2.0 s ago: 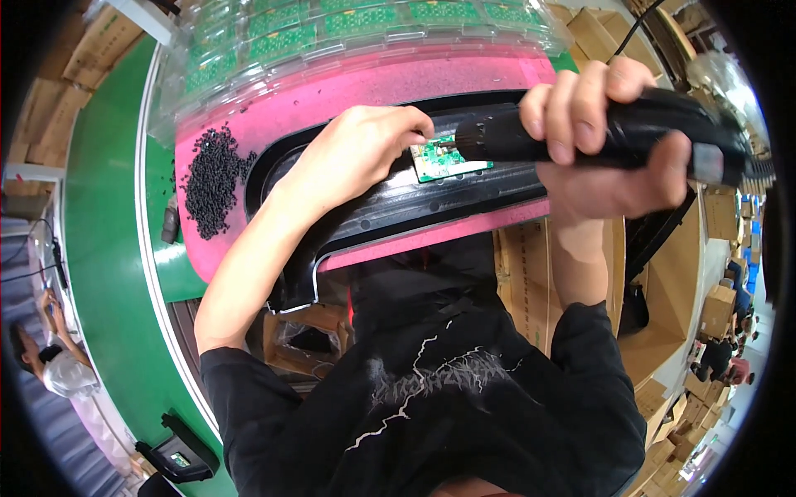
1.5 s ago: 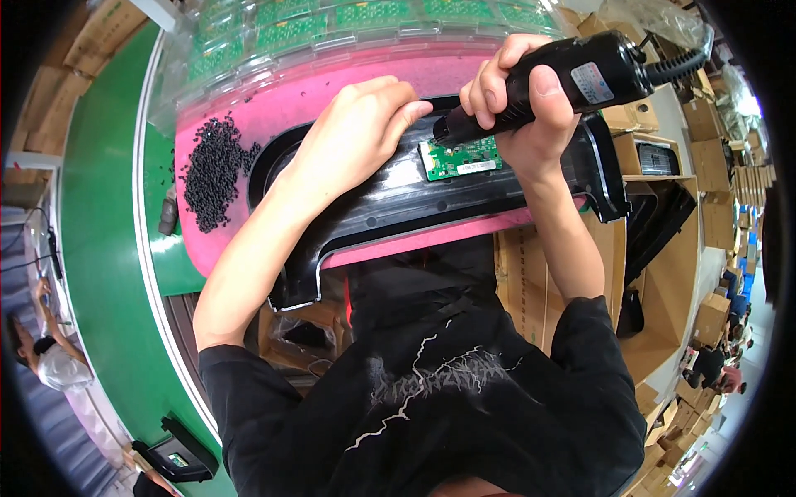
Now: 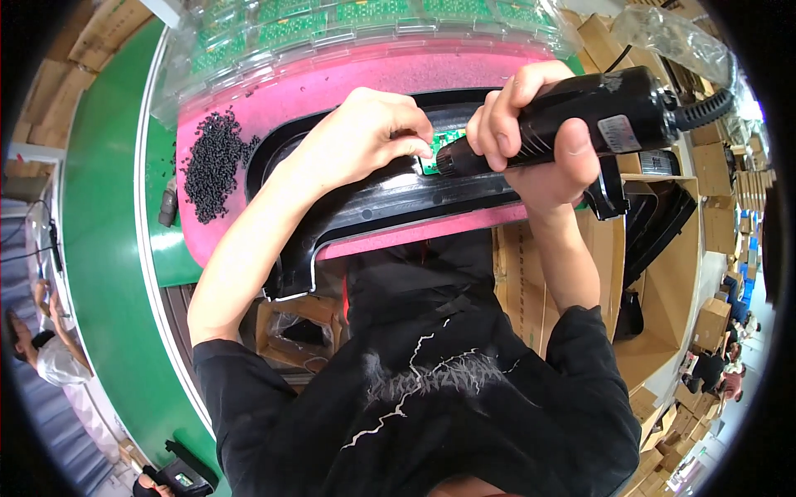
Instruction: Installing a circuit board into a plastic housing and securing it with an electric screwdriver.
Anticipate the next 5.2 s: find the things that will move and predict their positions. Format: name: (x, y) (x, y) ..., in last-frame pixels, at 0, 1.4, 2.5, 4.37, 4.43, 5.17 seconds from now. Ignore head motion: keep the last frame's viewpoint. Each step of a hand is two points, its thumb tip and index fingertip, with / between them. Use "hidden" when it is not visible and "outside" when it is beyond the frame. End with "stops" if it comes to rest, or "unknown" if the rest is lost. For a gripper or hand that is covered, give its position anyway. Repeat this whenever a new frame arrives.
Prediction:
black electric screwdriver: (560, 122) (619, 128) (579, 99) (508, 61) stops
clear plastic tray: (361, 31) (361, 31) (361, 31) outside outside (711, 292)
left hand: (430, 155)/(426, 139) (434, 169)/(445, 112) (402, 77)/(381, 62) (139, 340)/(145, 305) (161, 322)/(173, 294) (452, 288)/(467, 283)
right hand: (574, 130)/(516, 89) (672, 146)/(598, 85) (587, 94)/(550, 72) outside outside unknown

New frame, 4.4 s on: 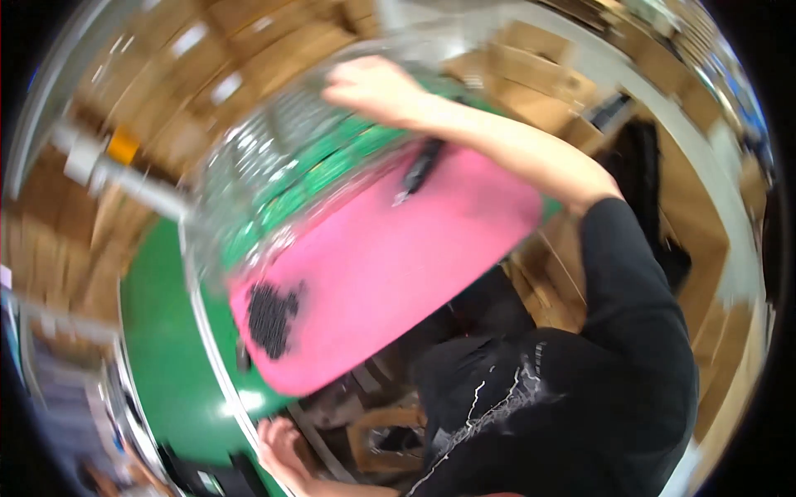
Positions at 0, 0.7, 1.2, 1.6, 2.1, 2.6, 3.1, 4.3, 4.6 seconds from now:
clear plastic tray: (305, 143) (636, 169) hidden (754, 342) (745, 361) hidden hidden hidden hidden
black plastic housing: hidden (649, 186) (649, 186) (649, 186) (649, 186) (649, 186) (649, 186) (638, 174) (585, 174)
left hand: (262, 443)/(267, 422) (475, 337)/(490, 328) (579, 327)/(580, 331) (586, 343)/(581, 346) (594, 324)/(590, 327) (577, 322)/(577, 326) (505, 308)/(515, 307) (368, 318)/(375, 311) (345, 324)/(350, 315)

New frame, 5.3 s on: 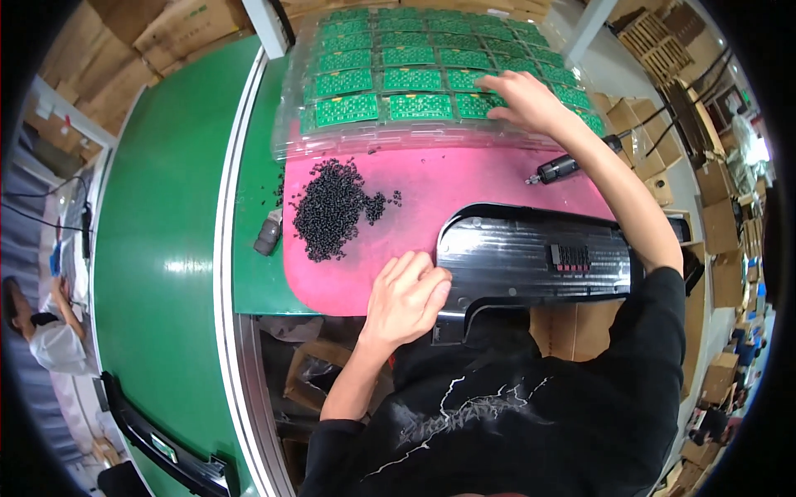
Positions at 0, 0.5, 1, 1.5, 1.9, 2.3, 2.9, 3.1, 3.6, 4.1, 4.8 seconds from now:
black electric screwdriver: (572, 162) (572, 162) (572, 162) (572, 162) (572, 162) (572, 162) (574, 153) (566, 133) (613, 171) (659, 233) (654, 234)
green circuit board: (480, 106) (536, 124) (606, 225) (554, 242) stops
left hand: (447, 283)/(441, 282) (426, 277)/(420, 269) (564, 247)/(564, 199) (526, 264)/(526, 228) (524, 263)/(529, 228) (529, 266)/(532, 220) (388, 198)/(392, 190) (384, 197)/(385, 190) (516, 203)/(520, 190) (554, 226)/(551, 225) (550, 236)/(556, 224)
right hand: (497, 107)/(484, 82) (537, 131)/(541, 81) (618, 244)/(624, 196) (569, 259)/(571, 224) (569, 259)/(572, 224) (574, 257)/(575, 220) (609, 139)/(605, 126) (589, 117)/(607, 107) (661, 150)/(632, 139) (721, 247)/(697, 204) (707, 274)/(671, 210)

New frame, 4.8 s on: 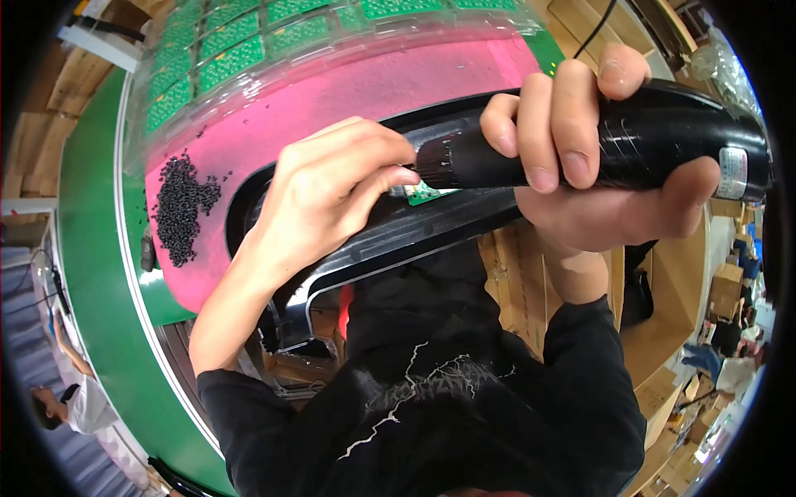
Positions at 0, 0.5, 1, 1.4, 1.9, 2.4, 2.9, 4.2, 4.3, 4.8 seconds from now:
black electric screwdriver: (591, 147) (597, 94) (570, 66) (583, 102) (592, 152) (603, 155) (610, 104) (600, 122) (604, 141) (562, 143)
left hand: (405, 172)/(405, 153) (408, 186)/(404, 174) (403, 195)/(401, 184) (408, 194)/(402, 179) (417, 185)/(415, 169) (412, 183)/(406, 169) (350, 117)/(354, 112) (403, 174)/(395, 162) (410, 174)/(404, 158) (400, 218)/(405, 183)
right hand: (740, 257)/(630, 72) (629, 79)/(562, 53) (531, 51)/(515, 49) (652, 101)/(565, 61) (742, 245)/(696, 147) (746, 260)/(686, 137) (693, 107)/(542, 38) (709, 173)/(584, 71) (732, 214)/(643, 92) (680, 193)/(541, 106)

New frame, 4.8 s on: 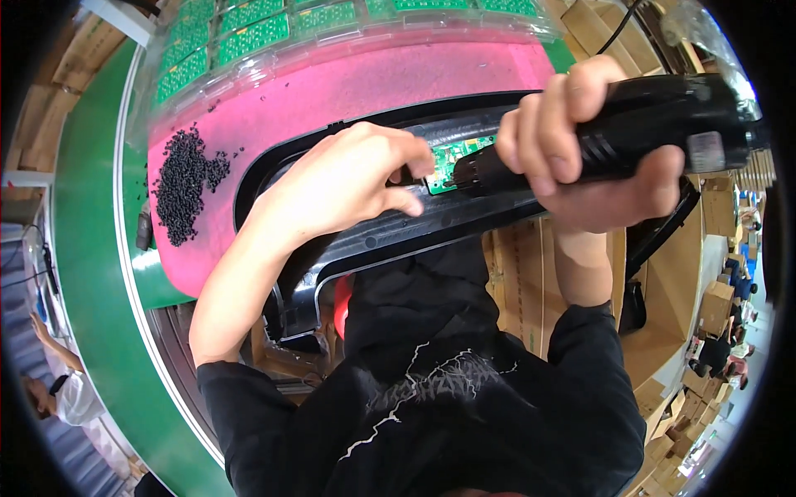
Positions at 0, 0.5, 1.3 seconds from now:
black electric screwdriver: (603, 134) (573, 139) (626, 176)
left hand: (419, 206)/(426, 171) (397, 208)/(399, 196) (432, 169)/(430, 155)
right hand: (700, 186)/(587, 100) (530, 167)/(496, 112) (703, 301)/(636, 141)

